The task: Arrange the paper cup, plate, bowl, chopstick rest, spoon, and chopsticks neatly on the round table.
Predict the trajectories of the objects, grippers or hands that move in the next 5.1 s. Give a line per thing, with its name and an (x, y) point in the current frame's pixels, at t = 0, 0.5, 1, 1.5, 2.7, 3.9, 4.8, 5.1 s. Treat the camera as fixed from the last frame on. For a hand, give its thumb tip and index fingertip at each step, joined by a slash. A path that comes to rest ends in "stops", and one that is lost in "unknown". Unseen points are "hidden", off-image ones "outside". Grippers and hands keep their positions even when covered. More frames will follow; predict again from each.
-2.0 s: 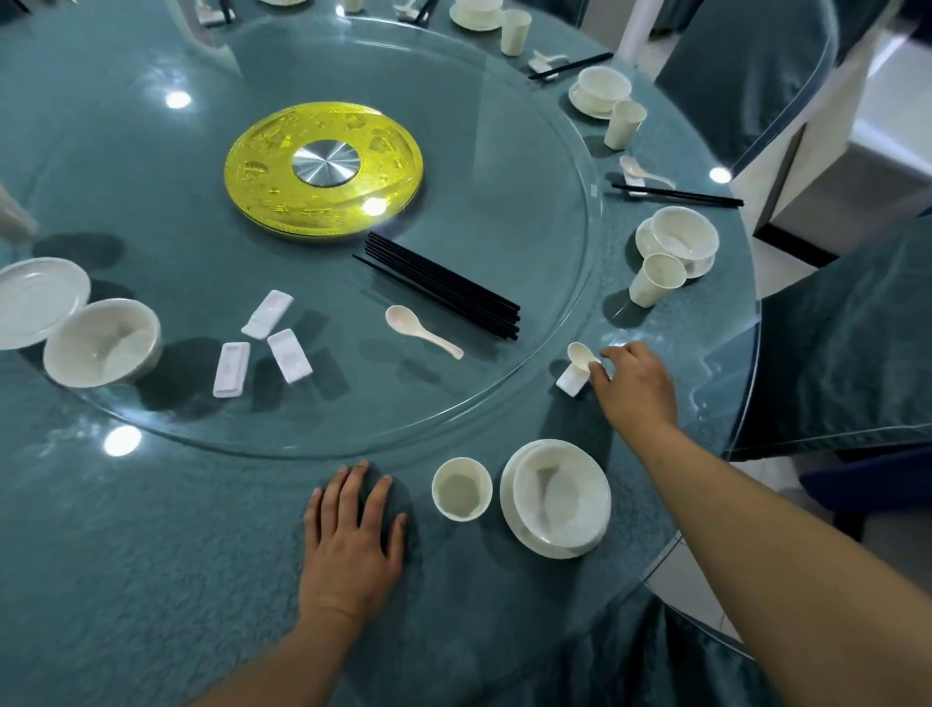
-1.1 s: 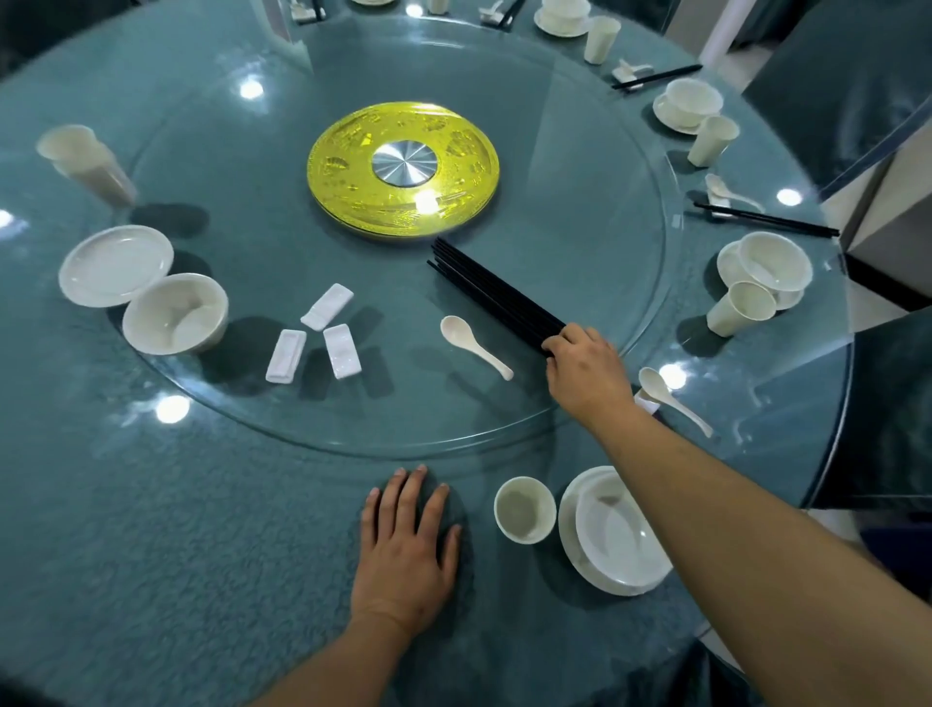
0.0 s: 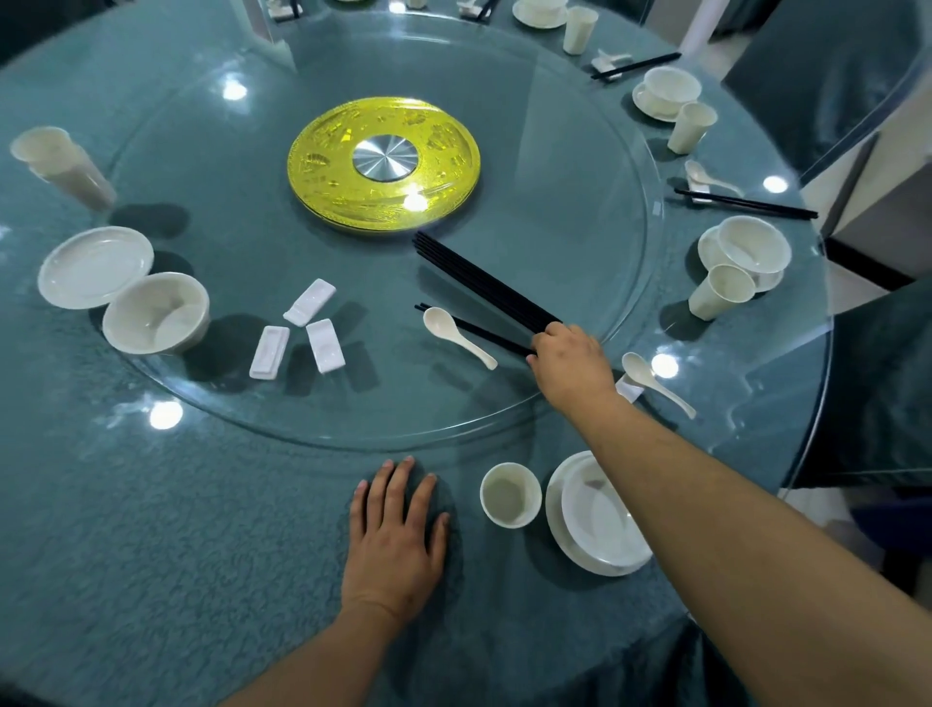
pair of black chopsticks: (488, 337) (573, 355) (655, 406) (647, 419) (677, 435) stops
left hand: (439, 518)/(425, 482) (439, 518)/(425, 483) (438, 518)/(421, 481) (438, 517)/(421, 481) (229, 695)/(252, 676) outside outside outside
right hand: (531, 349)/(537, 343) (611, 382)/(621, 378) (701, 448)/(708, 451) (689, 461)/(695, 461) (454, 677)/(474, 680) outside outside outside

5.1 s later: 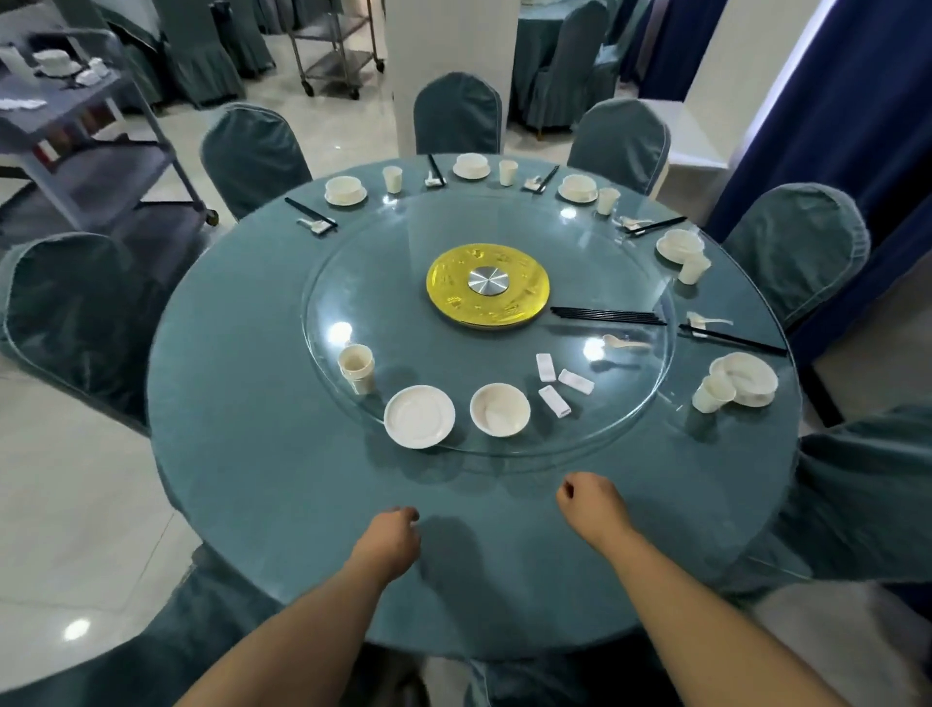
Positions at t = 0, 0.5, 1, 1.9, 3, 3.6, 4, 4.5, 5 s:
small white plate: (419, 415) (419, 415) (423, 417) (428, 411) (571, 484) (586, 533) (590, 531) (572, 539) (572, 539)
left hand: (411, 528)/(414, 517) (398, 499)/(390, 474) stops
right hand: (570, 490)/(580, 506) (445, 430)/(452, 434) (400, 442)/(408, 443) (440, 457)/(434, 446) (582, 536)/(581, 526) (591, 592)/(583, 570) (545, 509)/(548, 509) (502, 440)/(495, 431) (500, 438)/(491, 427)

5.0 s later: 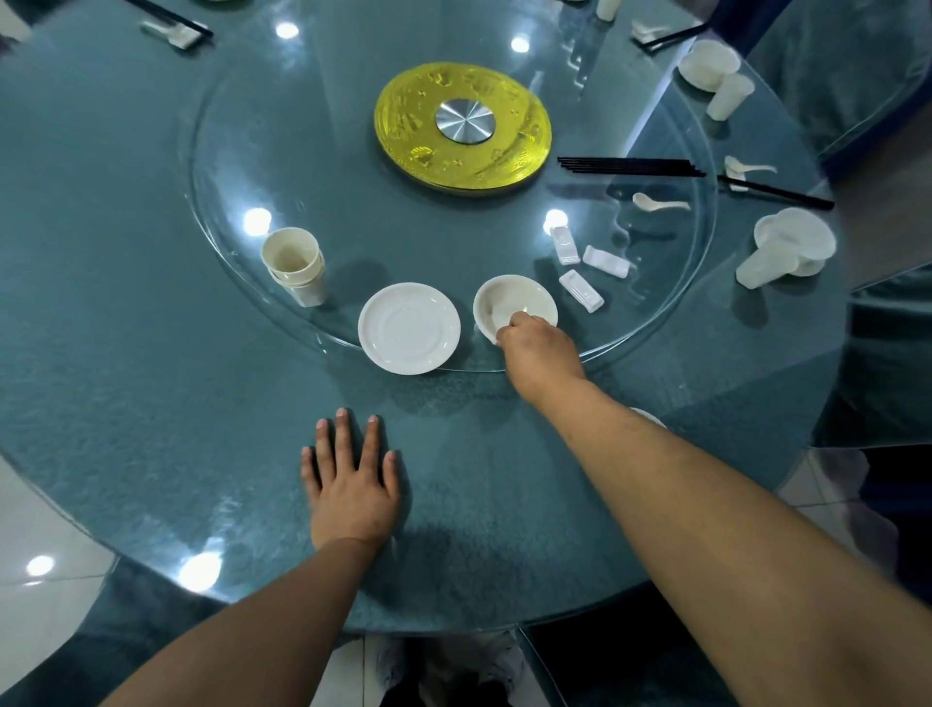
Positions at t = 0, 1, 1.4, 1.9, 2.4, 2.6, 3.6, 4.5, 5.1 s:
white bowl: (514, 309) (518, 308) (521, 298) (620, 339) (654, 450) stops
white paper cup: (291, 255) (291, 255) (291, 255) (291, 255) (291, 255) (291, 255) (291, 255) (296, 255) (312, 251)
left hand: (386, 453)/(366, 419) (387, 453)/(367, 419) (387, 453)/(366, 417) (387, 455)/(369, 422) (387, 457)/(371, 423) (388, 457)/(371, 424) (372, 481)/(363, 461) (319, 279)/(275, 238) (320, 273)/(291, 253)
right hand: (524, 352)/(507, 337) (537, 353)/(513, 323) (544, 348)/(523, 322) (645, 412)/(624, 384) (664, 514)/(648, 477) (654, 514)/(639, 482) (581, 428)/(581, 419) (447, 313)/(448, 313) (484, 303)/(485, 305)

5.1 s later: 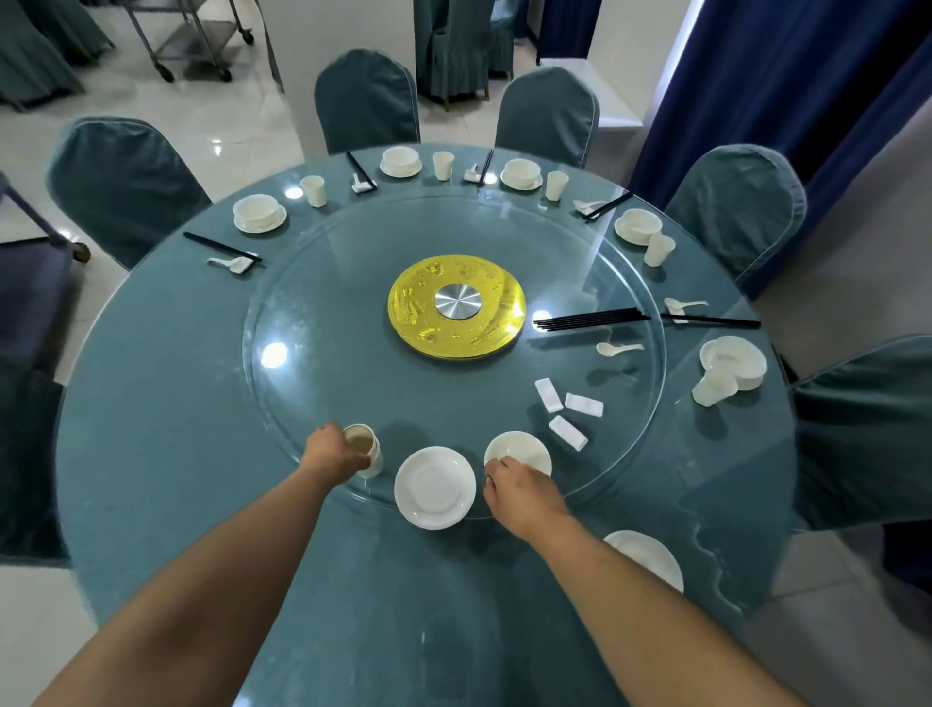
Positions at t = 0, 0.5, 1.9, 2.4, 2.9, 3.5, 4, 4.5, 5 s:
white paper cup: (358, 443) (361, 432) (560, 574) (559, 581) stops
white chopstick rest: (568, 433) (568, 433) (568, 433) (568, 433) (568, 433) (567, 431) (561, 433) (639, 459) (660, 473)
left hand: (366, 460)/(342, 445) (373, 447)/(341, 428) (573, 606)/(542, 544) (573, 611)/(541, 549) (524, 487)/(505, 481) (506, 411)/(503, 408) (506, 426)/(499, 388) stops
right hand: (493, 475)/(494, 472) (504, 460)/(503, 457) (626, 582)/(625, 588) (626, 573)/(625, 581) (598, 503)/(600, 512) (585, 439)/(584, 439) (578, 438)/(581, 434) (664, 460)/(657, 458) (669, 486)/(664, 490)

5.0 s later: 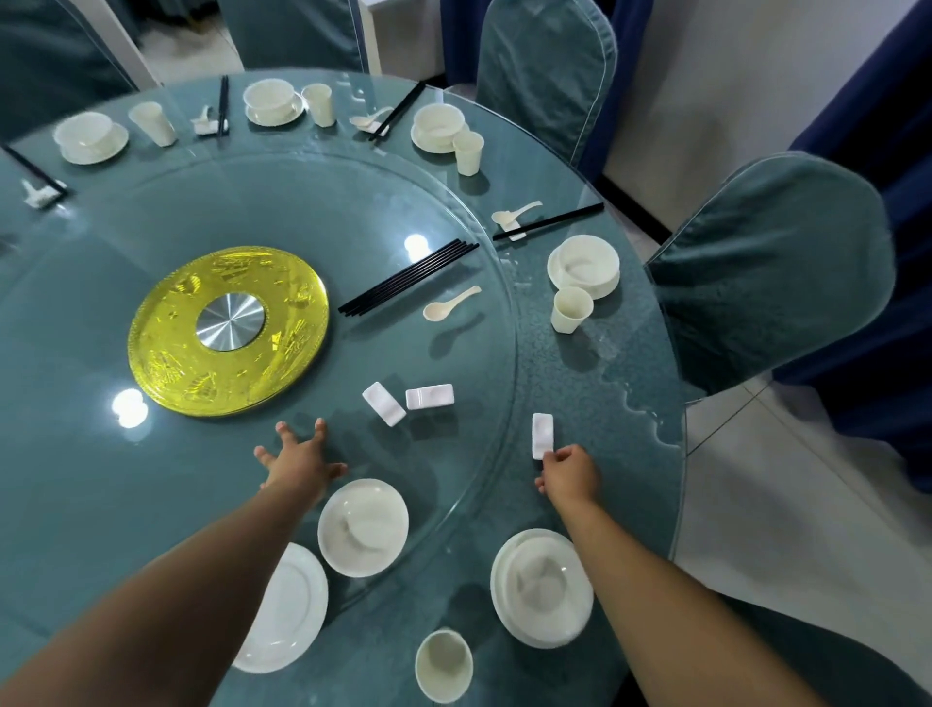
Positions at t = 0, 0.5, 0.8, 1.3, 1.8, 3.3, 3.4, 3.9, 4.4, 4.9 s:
white ceramic spoon: (447, 306) (447, 306) (447, 306) (447, 306) (447, 306) (412, 449) (412, 443) (411, 447) (447, 421) (546, 407)
left hand: (345, 465)/(320, 420) (346, 463)/(322, 419) (346, 464)/(323, 418) (348, 464)/(324, 418) (317, 489)/(299, 435) (295, 450)/(290, 442) (329, 455)/(327, 444) (363, 473)/(359, 418) (374, 467)/(363, 418) (367, 478)/(356, 428)
right hand: (551, 456)/(548, 461) (546, 445)/(542, 454) (543, 439)/(539, 449) (486, 418)/(489, 427) (425, 394)/(430, 401) (438, 445)/(429, 447) (435, 443)/(430, 445) (447, 444)/(444, 447) (472, 426)/(478, 431) (573, 421)/(577, 425)

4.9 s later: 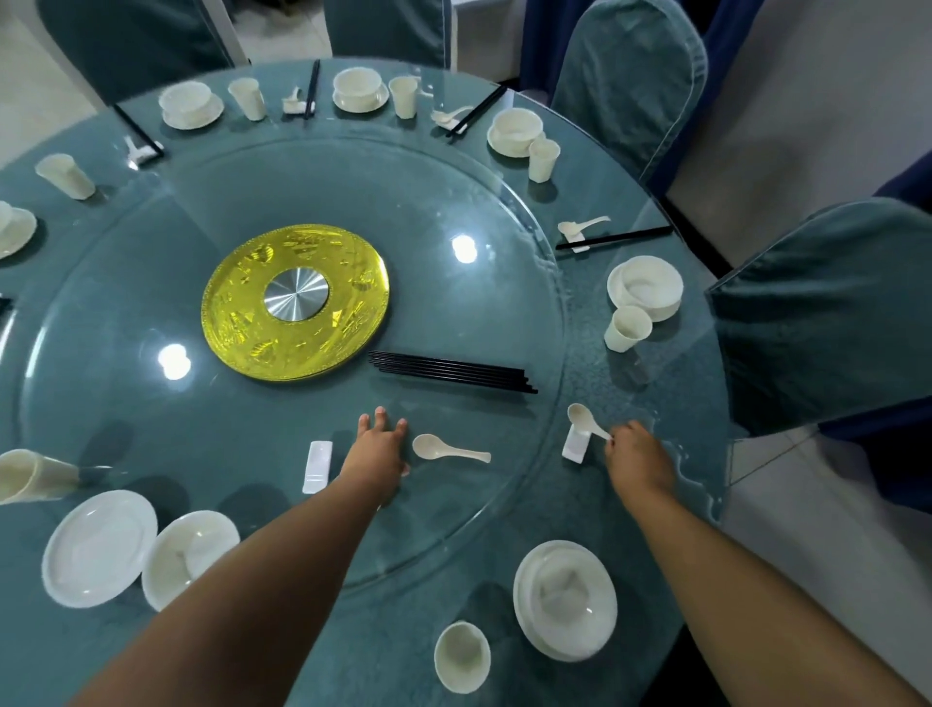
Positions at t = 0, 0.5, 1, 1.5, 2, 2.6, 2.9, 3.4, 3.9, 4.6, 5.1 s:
pair of black chopsticks: (454, 379) (454, 379) (446, 386) (428, 399) (458, 427) (565, 444) (594, 462) (609, 471) (611, 471) (631, 487) (631, 487)
glass turntable with yellow center: (296, 293) (298, 294) (293, 294) (288, 293) (288, 294) (298, 296) (303, 296) (307, 296) (305, 296) (284, 314) (284, 314)
left hand: (405, 464)/(399, 414) (401, 465)/(398, 415) (390, 472)/(389, 421) (379, 476)/(383, 424) (376, 475)/(382, 424) (406, 461)/(402, 411) (426, 444)/(418, 397) (443, 427)/(430, 388) (439, 433)/(429, 396) (410, 554)/(402, 564) outside
right hand: (617, 441)/(619, 446) (620, 442)/(621, 446) (523, 401)/(521, 399) (491, 418)/(488, 417) (519, 451)/(520, 450) (621, 483)/(624, 475) (651, 497)/(656, 495) (672, 503)/(672, 499) (664, 507)/(668, 498) (578, 588)/(584, 583) outside

